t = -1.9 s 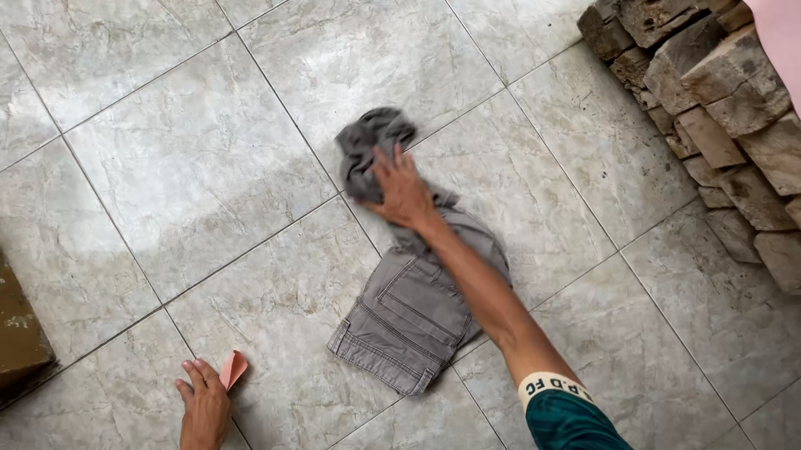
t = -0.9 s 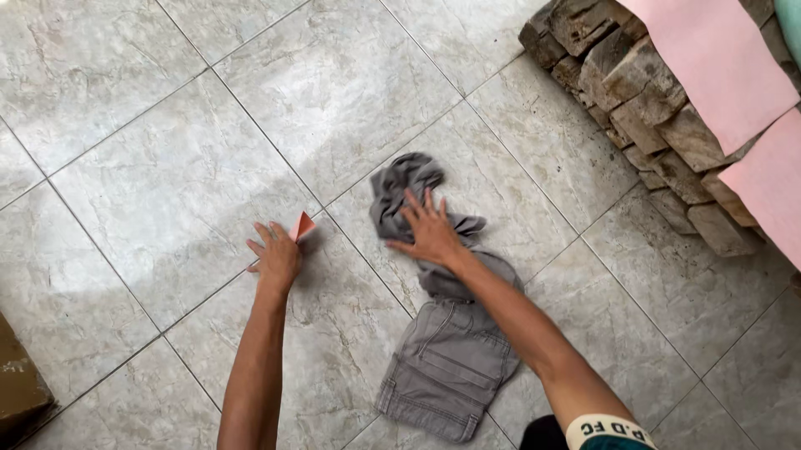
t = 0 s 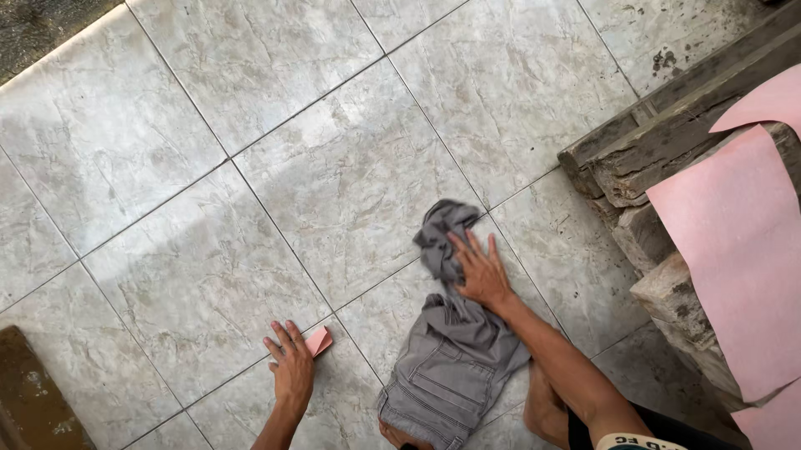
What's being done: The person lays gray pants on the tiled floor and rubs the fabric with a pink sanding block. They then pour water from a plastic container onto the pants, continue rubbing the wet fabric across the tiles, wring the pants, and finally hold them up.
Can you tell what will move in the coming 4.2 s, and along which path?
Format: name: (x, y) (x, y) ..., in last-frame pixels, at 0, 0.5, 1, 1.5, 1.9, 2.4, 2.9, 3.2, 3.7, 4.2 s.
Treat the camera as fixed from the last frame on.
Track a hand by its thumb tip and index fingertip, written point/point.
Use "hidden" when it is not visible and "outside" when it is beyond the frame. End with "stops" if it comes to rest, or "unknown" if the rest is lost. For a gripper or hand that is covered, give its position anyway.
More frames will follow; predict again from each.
gray pants: (457, 331) (439, 324) (396, 309) (389, 271) (357, 251) (342, 265) (418, 198) (366, 230) (434, 207) (465, 209)
pink sandpaper piece: (319, 340) (285, 311) (271, 325) (252, 311) (218, 342) (218, 340) (226, 346) (215, 261) (241, 234) (242, 234)
left hand: (296, 351)/(286, 320) (274, 325)/(260, 296) (248, 329)/(240, 296) (227, 328)/(219, 292) (195, 364)/(193, 323) (195, 360)/(192, 319) (202, 365)/(191, 332) (205, 278)/(194, 262) (219, 253)/(213, 213) (221, 254)/(216, 212)
right hand: (448, 276)/(457, 241) (395, 284)/(390, 249) (322, 317)/(301, 284) (298, 254)/(291, 220) (265, 217)/(277, 180) (249, 260)/(245, 220) (344, 93)/(386, 57) (277, 246)/(254, 213) (377, 188)/(363, 150) (409, 197)/(396, 168)

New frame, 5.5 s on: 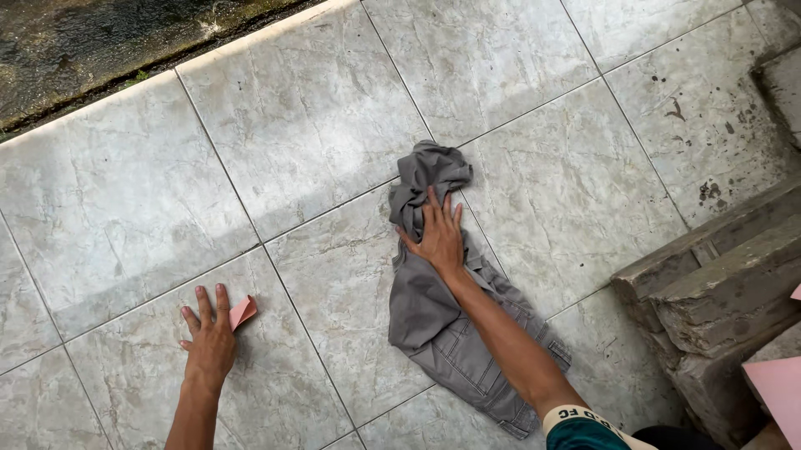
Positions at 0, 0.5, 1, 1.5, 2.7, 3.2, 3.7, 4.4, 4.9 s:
gray pants: (448, 297) (477, 426) outside hidden hidden hidden hidden hidden hidden
pink sandpaper piece: (243, 311) (320, 336) hidden hidden hidden hidden hidden hidden hidden
left hand: (220, 331)/(219, 282) (338, 312)/(350, 305) unknown
right hand: (399, 231)/(428, 203) (455, 349)/(446, 360) outside unknown

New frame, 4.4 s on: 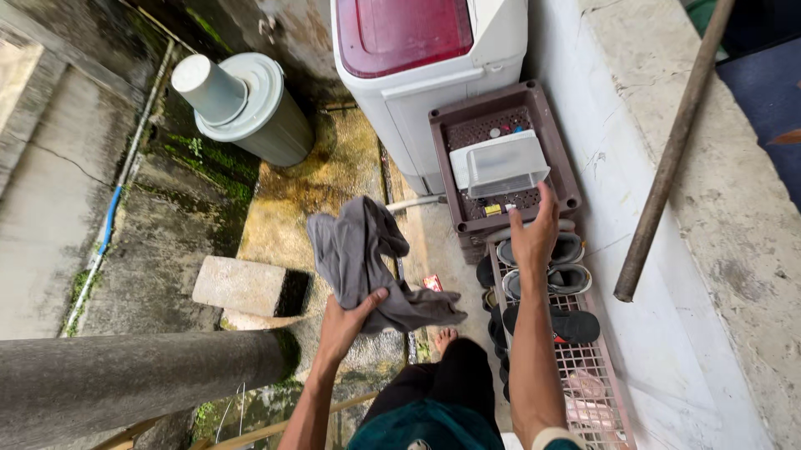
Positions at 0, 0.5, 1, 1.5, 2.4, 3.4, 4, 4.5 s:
gray pants: (365, 265) (307, 135) outside outside outside outside (324, 82) (376, 256)
clear plastic container: (507, 165) (500, 168) outside outside outside outside (348, 294) (339, 434)
left hand: (384, 293)/(369, 287) (325, 144)/(316, 154) outside/(305, 3) outside outside outside (327, 104)/(349, 101) (318, 235)/(345, 244)
right hand: (510, 213)/(539, 185) (544, 157)/(540, 138) outside outside outside outside (307, 336)/(326, 344) (286, 440)/outside

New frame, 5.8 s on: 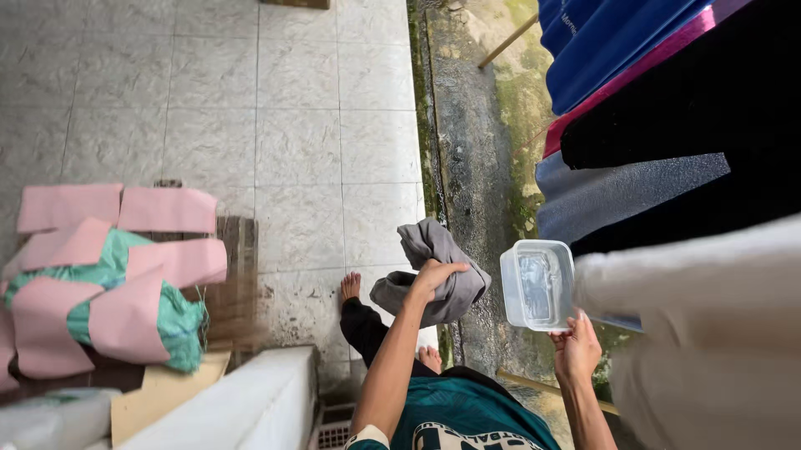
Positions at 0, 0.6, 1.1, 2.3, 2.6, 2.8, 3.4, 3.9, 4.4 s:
gray pants: (436, 278) (433, 181) (460, 181) (469, 201) (471, 206) (473, 206) (472, 213) (484, 212) (484, 195)
clear plastic container: (538, 285) (495, 225) (502, 198) (501, 207) (502, 215) (499, 220) (517, 220) (458, 321) hidden
left hand: (469, 266)/(465, 269) (484, 184)/(451, 165) (498, 171)/(479, 178) (483, 209)/(482, 212) (480, 214)/(481, 214) (479, 216)/(482, 218) (492, 218)/(484, 220) (497, 212)/(498, 214) (498, 195)/(502, 194)
right hand: (580, 315)/(576, 303) (515, 252)/(521, 243) (516, 215)/(525, 209) (505, 219)/(517, 216) (505, 227)/(518, 223) (498, 233)/(513, 230) (507, 227)/(525, 222) (434, 322)/(438, 336) outside

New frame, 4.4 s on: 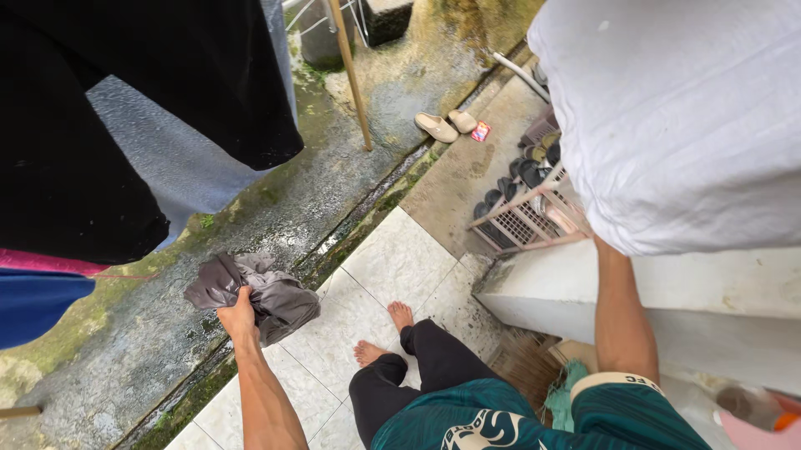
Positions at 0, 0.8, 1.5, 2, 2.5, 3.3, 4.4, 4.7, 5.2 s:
gray pants: (257, 295) (245, 284) (268, 346) (239, 370) (222, 372) outside outside outside outside
left hand: (247, 282)/(237, 280) (244, 288)/(233, 284) (250, 334)/(262, 330) (241, 354)/(245, 343) (253, 330)/(243, 346) outside outside outside outside

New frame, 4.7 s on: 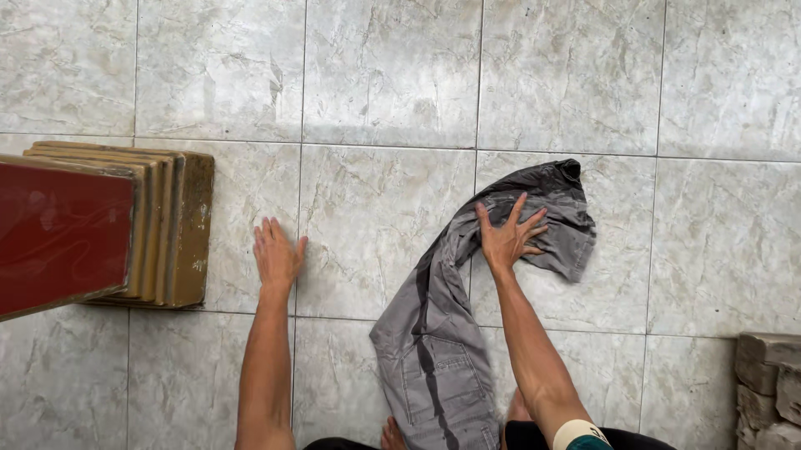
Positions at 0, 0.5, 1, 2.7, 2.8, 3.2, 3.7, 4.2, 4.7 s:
gray pants: (448, 281) (369, 261) (583, 282) (578, 340) (524, 302) outside (438, 428) (558, 357) (558, 198)
left hand: (313, 233)/(273, 207) (296, 237)/(265, 215) (279, 242)/(252, 223) (416, 310)/(404, 276) (415, 301)/(405, 268) (374, 376)/(359, 344) (382, 322)/(368, 299) (468, 246)/(445, 208) (469, 253)/(444, 216)
right hand: (478, 194)/(535, 177) (299, 195)/(296, 151) (645, 245)/(684, 245) (638, 296)/(652, 292) (521, 248)/(562, 232) (585, 438)/(626, 449) (387, 376)/(398, 346) (589, 297)/(630, 290) (501, 104)/(542, 73)

